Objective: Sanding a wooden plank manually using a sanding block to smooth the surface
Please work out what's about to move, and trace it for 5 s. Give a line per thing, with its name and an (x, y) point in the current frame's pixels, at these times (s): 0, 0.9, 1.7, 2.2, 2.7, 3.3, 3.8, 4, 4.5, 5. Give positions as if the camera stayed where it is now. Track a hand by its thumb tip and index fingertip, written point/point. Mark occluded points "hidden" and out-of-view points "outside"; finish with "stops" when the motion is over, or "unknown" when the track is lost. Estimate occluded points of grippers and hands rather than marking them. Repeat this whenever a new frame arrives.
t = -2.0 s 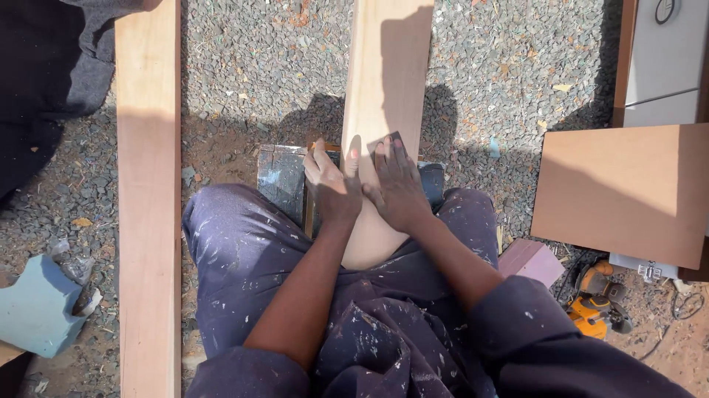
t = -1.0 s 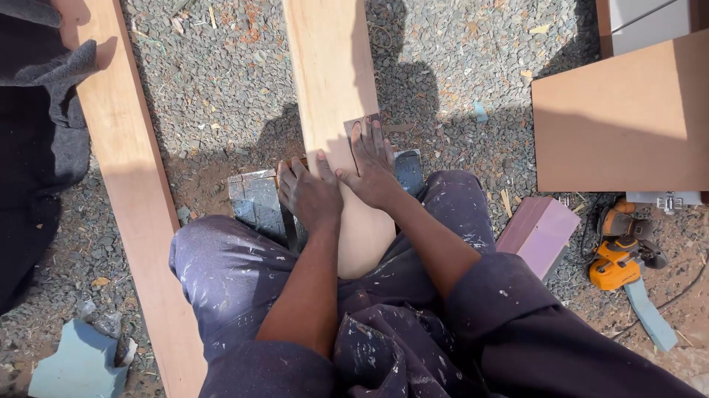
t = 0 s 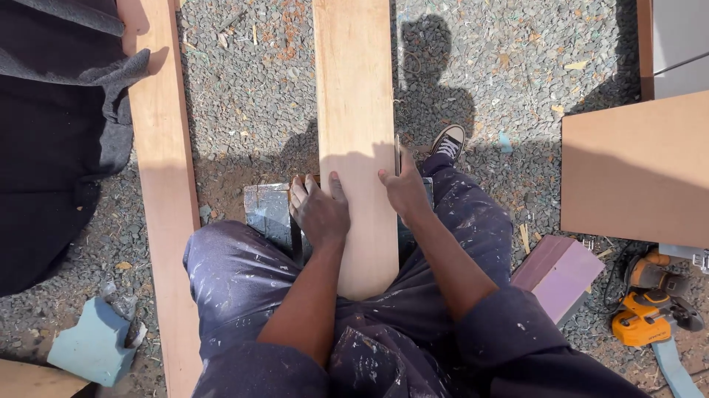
dark sandpaper sanding block: (398, 157) (396, 170) (394, 209) (380, 155) (384, 131) (395, 159) (394, 149) (396, 223) (393, 207) (398, 180)
right hand: (380, 173)/(395, 146) (393, 179)/(384, 169) (376, 217)/(384, 200) (367, 155)/(387, 134) (370, 135)/(384, 114) (387, 167)/(385, 160) (388, 160)/(387, 145) (391, 236)/(390, 219) (392, 221)/(387, 201) (394, 190)/(398, 165)

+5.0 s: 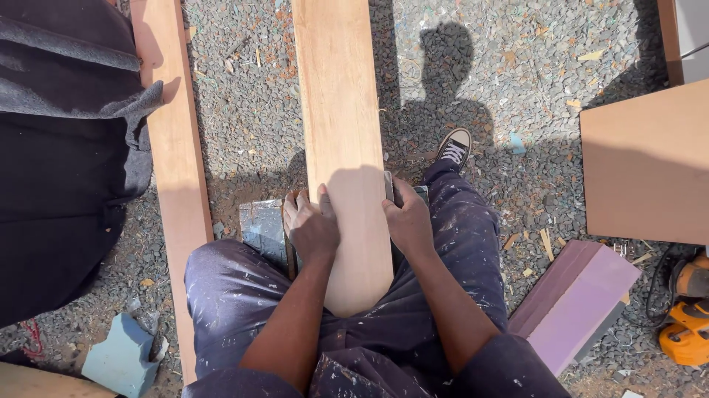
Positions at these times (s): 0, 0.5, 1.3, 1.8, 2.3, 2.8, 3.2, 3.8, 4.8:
dark sandpaper sanding block: (391, 189) (389, 191) (389, 198) (387, 183) (389, 202) (414, 174) (415, 179) (409, 177) (390, 173)
left hand: (323, 186)/(305, 192) (326, 184)/(303, 185) (358, 189)/(332, 163) (358, 191)/(332, 164) (355, 190)/(332, 164) (358, 190)/(330, 164) (375, 195)/(361, 150) (362, 170)/(348, 204) (364, 169)/(353, 206)
right hand: (386, 199)/(391, 173) (382, 200)/(387, 174) (381, 201)/(387, 175) (381, 200)/(389, 172) (393, 214)/(388, 202) (422, 181)/(425, 161) (423, 176)/(421, 170) (397, 158)/(394, 149) (378, 156)/(377, 158)

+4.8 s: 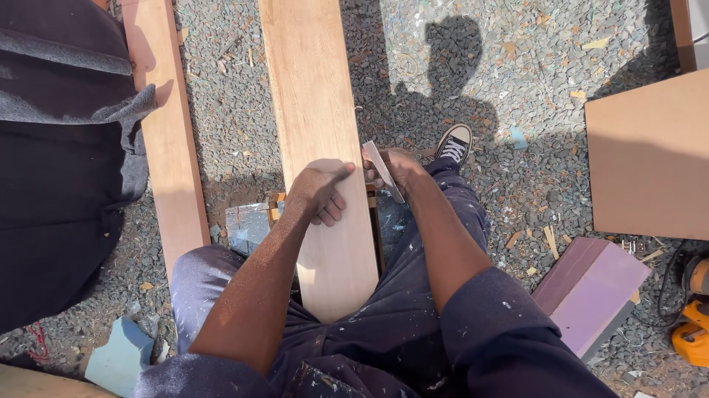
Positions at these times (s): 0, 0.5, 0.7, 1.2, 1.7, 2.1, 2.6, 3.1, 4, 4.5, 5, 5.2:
dark sandpaper sanding block: (382, 171) (402, 161) (399, 161) (393, 150) (382, 152) (368, 166) (370, 138) (369, 156) (371, 146) (375, 167) (372, 148) (384, 228)
left hand: (350, 167)/(341, 205) (353, 169)/(343, 207) (354, 166)/(345, 203) (355, 166)/(346, 204) (356, 165)/(347, 203) (345, 160)/(349, 208) stops
right hand: (369, 154)/(369, 156) (389, 133)/(382, 132) (390, 140)/(388, 137) (396, 127)/(401, 132) (370, 133)/(387, 129) (361, 167)/(366, 159) (366, 129)/(367, 124) (340, 155)/(354, 146) (355, 151)/(363, 137) (366, 181)/(371, 162) (362, 176)/(363, 141) (375, 254)/(368, 236)

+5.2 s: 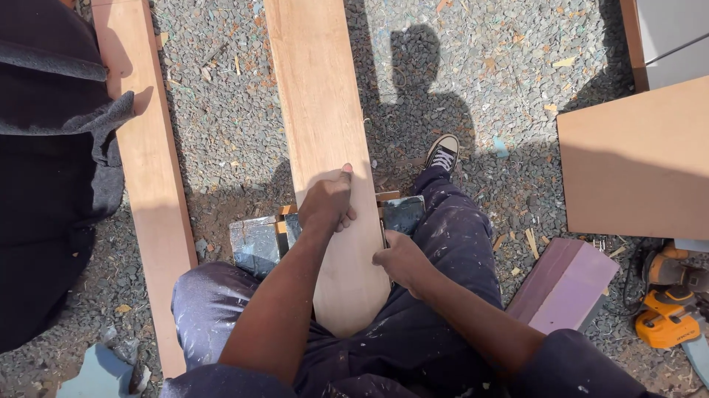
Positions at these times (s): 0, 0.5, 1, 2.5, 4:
dark sandpaper sanding block: (384, 235) (379, 229) (387, 264) (383, 234) (371, 156)
left hand: (345, 168)/(353, 217) (340, 169)/(347, 217) (340, 170)/(346, 219) (343, 168)/(351, 216) (342, 173)/(349, 201)
right hand: (378, 262)/(368, 244) (379, 253)/(370, 211) (391, 282)/(368, 261) (386, 243)/(375, 233) (354, 147)/(378, 133)

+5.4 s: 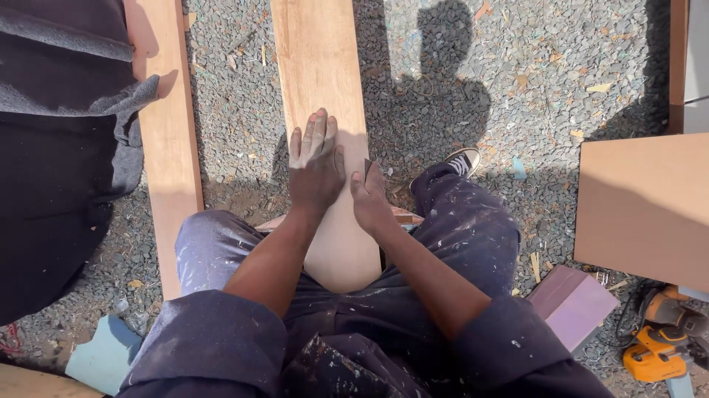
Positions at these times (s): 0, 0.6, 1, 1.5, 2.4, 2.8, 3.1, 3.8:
dark sandpaper sanding block: (368, 174) (368, 140) (386, 130) (360, 152) (362, 147) (373, 128) (361, 102) hidden
wide pale wooden plank: (325, 111) (325, 104) (321, 115) (320, 105) (322, 114) (323, 103) (316, 98) (314, 103)
left hand: (339, 147)/(331, 116) (340, 147)/(333, 119) (333, 149)/(328, 120) (331, 148)/(326, 116) (295, 112)/(305, 131) (295, 108)/(306, 129) (288, 99)/(297, 123) (287, 99)/(294, 129)
right hand: (358, 171)/(375, 163) (355, 131)/(374, 121) (396, 106)/(395, 91) (367, 128)/(373, 127) (348, 129)/(380, 107) (358, 110)/(389, 100) (346, 60)/(373, 64) (361, 91)/(372, 106)

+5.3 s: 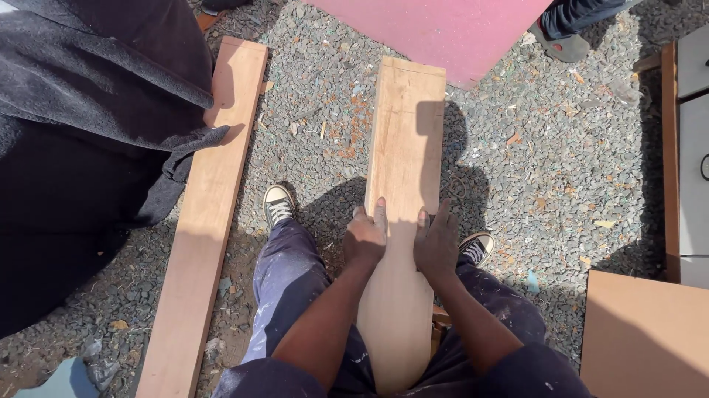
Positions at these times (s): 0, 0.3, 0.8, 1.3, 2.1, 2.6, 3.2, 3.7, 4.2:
dark sandpaper sanding block: (430, 226) (431, 211) (429, 248) (428, 284) (401, 274) (411, 278) (404, 260) (403, 269) (403, 259)
wide pale wooden plank: (402, 210) (401, 209) (400, 210) (402, 209) (394, 209) (390, 213) stops
left hand: (379, 199)/(367, 216) (383, 201)/(367, 216) (381, 205)/(365, 221) (381, 209)/(367, 231) (378, 212)/(357, 232) (373, 217)/(355, 237) (371, 217)/(350, 238) (373, 213)/(351, 233) (372, 212)/(351, 231)
right hand: (425, 213)/(448, 202) (434, 191)/(465, 182) (440, 230)/(445, 240) (442, 245)/(417, 257) (421, 238)/(410, 236) (427, 225)/(401, 236) (416, 223)/(397, 236) (414, 231)/(397, 244) (409, 223)/(396, 231)

